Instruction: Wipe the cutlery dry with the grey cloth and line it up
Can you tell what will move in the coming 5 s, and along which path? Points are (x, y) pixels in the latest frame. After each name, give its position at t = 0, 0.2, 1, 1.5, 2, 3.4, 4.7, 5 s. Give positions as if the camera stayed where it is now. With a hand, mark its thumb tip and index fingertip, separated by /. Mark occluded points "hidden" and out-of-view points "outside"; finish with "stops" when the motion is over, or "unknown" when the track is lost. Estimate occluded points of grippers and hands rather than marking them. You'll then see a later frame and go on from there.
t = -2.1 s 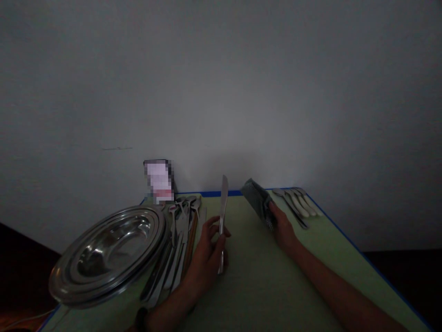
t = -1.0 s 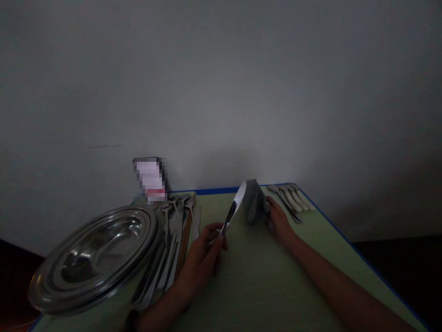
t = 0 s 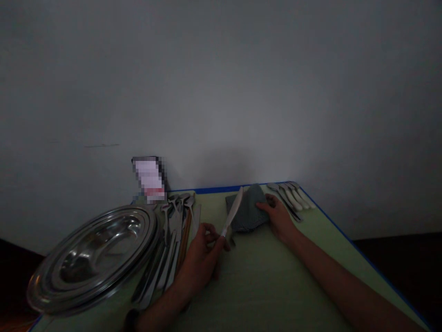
steel table knife: (229, 223) (229, 225) (230, 233) (230, 233) (229, 235) (230, 240) stops
grey cloth: (249, 208) (253, 209) (251, 213) (248, 222) (248, 224) (249, 226) (248, 228) (249, 224)
left hand: (225, 236)/(217, 236) (224, 237)/(217, 239) (227, 238)/(233, 239) (230, 239)/(227, 230) (228, 237)/(232, 233) (234, 245)/(232, 235) (235, 249)/(228, 244) (235, 250)/(228, 247)
right hand: (257, 203)/(259, 196) (258, 206)/(256, 197) (259, 202)/(252, 204) (255, 208)/(251, 208) (253, 208)/(250, 209) (253, 209)/(249, 207) (251, 213)/(248, 213) (253, 211)/(249, 212)

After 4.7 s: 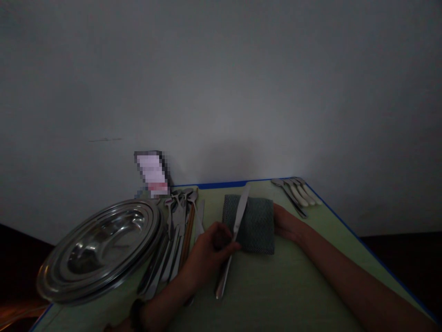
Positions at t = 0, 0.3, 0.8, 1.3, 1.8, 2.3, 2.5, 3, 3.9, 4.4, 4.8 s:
grey cloth: (251, 223) (253, 219) (251, 215) (251, 209) stops

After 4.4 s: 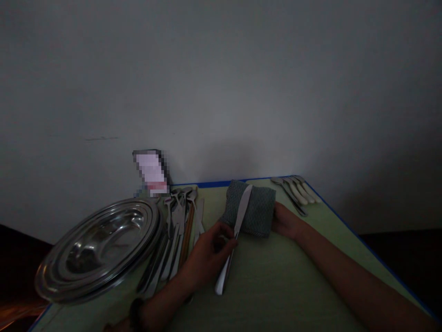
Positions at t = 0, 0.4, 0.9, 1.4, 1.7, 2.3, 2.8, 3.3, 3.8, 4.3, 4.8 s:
steel table knife: (235, 237) (235, 237) (235, 237) (235, 237) (235, 233) (234, 229) (226, 223) (230, 225) (213, 222) (218, 208) (227, 217)
grey cloth: (251, 208) (251, 208) (251, 208) (251, 209) (252, 207) (237, 203) (232, 209) (236, 205) (245, 196) (241, 197) (231, 205)
left hand: (235, 240)/(234, 239) (235, 241)/(233, 239) (235, 241)/(233, 240) (235, 241)/(233, 240) (233, 240)/(232, 238) (235, 241)/(232, 232) (229, 238)/(234, 238) (230, 245)/(238, 243) (210, 245)/(217, 237) (213, 228)/(218, 226) (229, 242)/(233, 242)
right hand: (256, 201)/(253, 204) (256, 201)/(253, 203) (256, 201)/(253, 203) (256, 201)/(252, 202) (257, 201)/(253, 201) (244, 187)/(236, 193) (236, 194)/(232, 198) (241, 191)/(237, 196) (256, 186)/(251, 185) (253, 185)/(246, 186) (238, 191)/(233, 195)

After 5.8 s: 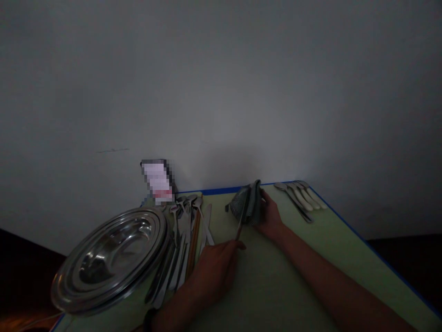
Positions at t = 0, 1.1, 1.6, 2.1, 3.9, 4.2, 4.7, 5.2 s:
steel table knife: (241, 224) (236, 228) (246, 239) (245, 234) (241, 229) (245, 229) stops
grey cloth: (247, 204) (243, 210) (244, 210) (245, 211) (243, 213) (246, 211) stops
left hand: (235, 255)/(245, 250) (237, 252)/(240, 254) (243, 293)/(255, 271) (252, 295)/(257, 257) (246, 271)/(253, 251) (243, 271)/(251, 259) (243, 285)/(255, 263) (244, 278)/(253, 259)
right hand: (255, 190)/(246, 192) (243, 198)/(243, 202) unknown

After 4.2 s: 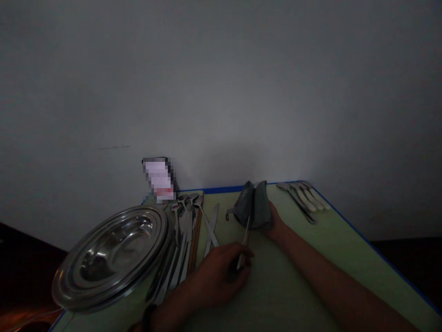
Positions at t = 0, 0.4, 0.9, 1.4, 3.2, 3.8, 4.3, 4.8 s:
left hand: (245, 271)/(254, 259) (245, 285)/(258, 263) (246, 278)/(256, 259) (246, 274)/(254, 256) (245, 274)/(254, 257) (246, 273)/(254, 256) (242, 273)/(253, 260) (248, 276)/(256, 264)

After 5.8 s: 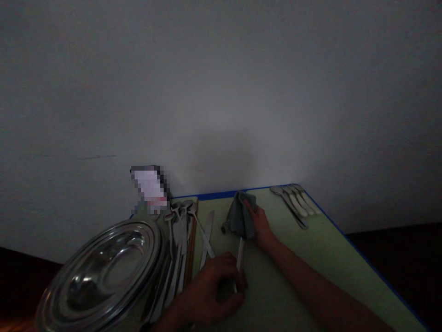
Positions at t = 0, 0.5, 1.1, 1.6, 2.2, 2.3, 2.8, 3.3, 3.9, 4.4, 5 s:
steel table knife: (241, 245) (233, 239) (226, 231) (241, 243) (230, 239) (232, 241) (234, 236) (240, 242) (233, 239) (225, 204) (210, 206)
grey cloth: (240, 216) (245, 213) (239, 221) (248, 212) (234, 223) (238, 219) (244, 210) (248, 214) (236, 225) (232, 201) (239, 232)
left hand: (243, 298)/(246, 297) (230, 270)/(229, 251) (226, 245)/(226, 246) (236, 279)/(236, 272) (231, 265)/(233, 256) (231, 266)/(232, 262) (231, 263)/(232, 261) (230, 277)/(234, 263) (230, 268)/(233, 263) (223, 228)/(218, 248) (192, 190)/(190, 198)
right hand: (244, 202)/(240, 206) (248, 198)/(241, 204) (240, 205)/(235, 207) (254, 196)/(246, 202) (239, 204)/(236, 216) (246, 200)/(238, 211) (251, 201)/(246, 207) (254, 198)/(246, 202) (247, 203)/(238, 213) (244, 175)/(233, 186) (220, 214)/(222, 223)

